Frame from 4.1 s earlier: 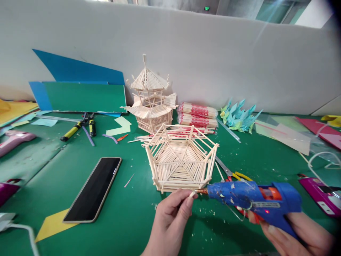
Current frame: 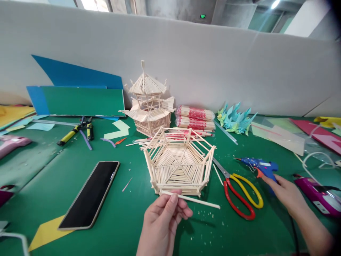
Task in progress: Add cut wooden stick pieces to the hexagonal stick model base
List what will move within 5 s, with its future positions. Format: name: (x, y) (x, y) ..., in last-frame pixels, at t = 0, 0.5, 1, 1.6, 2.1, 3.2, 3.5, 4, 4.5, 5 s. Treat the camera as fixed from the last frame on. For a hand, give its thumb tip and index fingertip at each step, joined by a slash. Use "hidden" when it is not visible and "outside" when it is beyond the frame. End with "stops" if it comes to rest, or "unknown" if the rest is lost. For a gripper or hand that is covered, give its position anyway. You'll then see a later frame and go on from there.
cut wooden stick: (190, 199) (181, 198) (172, 197) (171, 190) (170, 187) (172, 185) (173, 184) (180, 183) stops
left hand: (179, 194)/(182, 194) (177, 195)/(180, 207) (165, 205)/(166, 202) (153, 187)/(153, 172) (156, 187)/(157, 173) (161, 182)/(164, 173) (163, 183)/(170, 183) stops
right hand: (266, 176)/(264, 178) (193, 209)/(185, 205) (180, 195)/(177, 200) (177, 186)/(173, 194) (176, 184)/(173, 193) (177, 182)/(175, 191) (176, 182)/(177, 191) (211, 187)/(204, 172) (206, 183)/(205, 181) (207, 182)/(205, 180)

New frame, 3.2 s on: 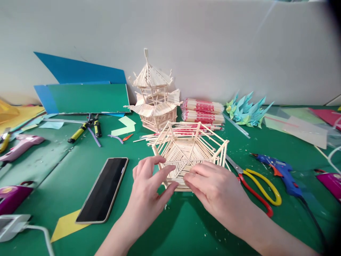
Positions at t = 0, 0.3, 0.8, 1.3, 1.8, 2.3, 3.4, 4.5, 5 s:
cut wooden stick: (184, 182) (185, 181) (194, 179) (195, 177) (195, 176) (198, 177) hidden hidden hidden
left hand: (172, 179)/(175, 169) (174, 180)/(182, 180) (176, 179)/(181, 179) (176, 178)/(182, 180) (175, 178)/(181, 177) (175, 180)/(179, 177) (211, 177)/(212, 183) (210, 178)/(211, 186) (210, 179)/(211, 186)
right hand: (190, 180)/(188, 188) (189, 179)/(190, 189) (226, 184)/(218, 168) (220, 180)/(219, 177) (222, 178)/(220, 177) (213, 182)/(218, 176) (222, 179)/(218, 173) (222, 180)/(219, 175) (221, 180)/(219, 176)

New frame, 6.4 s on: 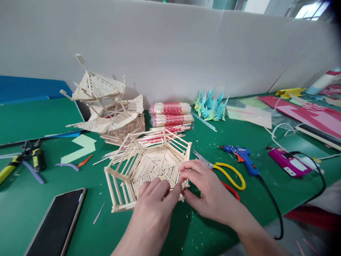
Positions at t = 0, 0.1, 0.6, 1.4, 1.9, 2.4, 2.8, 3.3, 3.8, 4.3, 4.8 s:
cut wooden stick: hidden hidden hidden hidden (147, 205) (127, 218) (117, 215) (121, 214) (123, 212) (151, 203) (151, 203)
left hand: (171, 194)/(181, 188) (171, 194)/(181, 189) (172, 194)/(180, 190) (174, 193)/(180, 189) (138, 239)/(140, 236) (120, 225)/(102, 215) (114, 224)/(109, 216) (115, 224)/(110, 215) (113, 225)/(109, 216) (143, 213)/(136, 204) (174, 193)/(178, 187)
right hand: (187, 190)/(181, 188) (186, 190)/(181, 188) (185, 191)/(180, 187) (185, 194)/(177, 181) (197, 190)/(192, 171) (134, 219)/(120, 215) (128, 209)/(123, 217) (128, 209)/(123, 218) (126, 212)/(122, 220) (201, 177)/(194, 168) (190, 189)/(180, 180)

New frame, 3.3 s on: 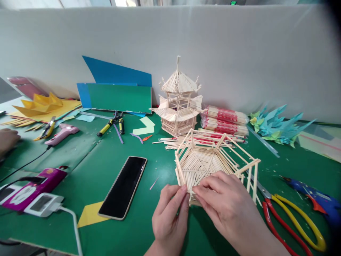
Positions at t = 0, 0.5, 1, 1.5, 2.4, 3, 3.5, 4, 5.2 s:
cut wooden stick: (191, 192) (190, 191) (219, 197) (219, 197) (219, 197) (219, 197) (219, 197) (219, 197) (218, 194)
left hand: (185, 197)/(190, 188) (185, 198)/(190, 189) (210, 202)/(218, 192) (245, 200)/(247, 196) (245, 200)/(247, 196) (250, 202)/(249, 198) (249, 204)/(256, 196) (187, 205)/(182, 185) (192, 198)/(190, 182)
right hand: (201, 192)/(194, 196) (199, 193)/(193, 197) (285, 200)/(278, 186) (262, 206)/(252, 191) (262, 203)/(250, 192) (261, 204)/(251, 193) (260, 206)/(252, 189) (257, 219)/(257, 201) (249, 213)/(253, 203)

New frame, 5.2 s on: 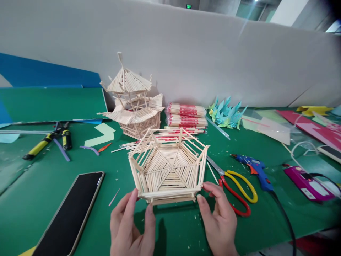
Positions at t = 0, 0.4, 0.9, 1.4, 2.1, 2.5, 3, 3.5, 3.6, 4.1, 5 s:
right hand: (201, 198)/(203, 188) (199, 190)/(202, 188) (199, 190)/(202, 188) (199, 191)/(205, 183) (206, 189)/(197, 181) (204, 187)/(199, 180) (204, 188)/(199, 181) (205, 188)/(198, 181) (205, 188)/(198, 180) (205, 190)/(197, 182) (204, 193)/(208, 184)

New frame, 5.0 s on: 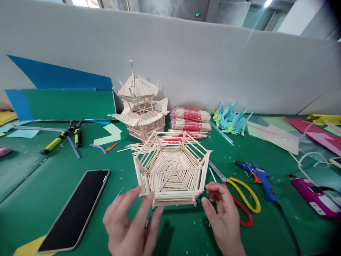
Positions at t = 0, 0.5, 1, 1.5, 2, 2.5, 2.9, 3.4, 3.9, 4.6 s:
cut wooden stick: (172, 194) (153, 194) (155, 193) (155, 192) (154, 193) (155, 193) (155, 193) (150, 193) (190, 193) (203, 189)
left hand: (152, 205)/(156, 192) (198, 190)/(201, 191) (197, 190)/(202, 191) (198, 190)/(202, 190) (197, 191)/(202, 192) (196, 190)/(202, 192) (195, 191)/(202, 193) (192, 193)/(198, 187) (185, 198)/(190, 193) (195, 190)/(201, 189)
right hand: (204, 198)/(209, 189) (202, 197)/(203, 194) (202, 195)/(202, 193) (202, 195)/(202, 193) (202, 195)/(203, 194) (203, 195)/(202, 194) (202, 195)/(202, 194) (202, 196)/(202, 189) (204, 198)/(204, 189) (203, 194)/(201, 190)

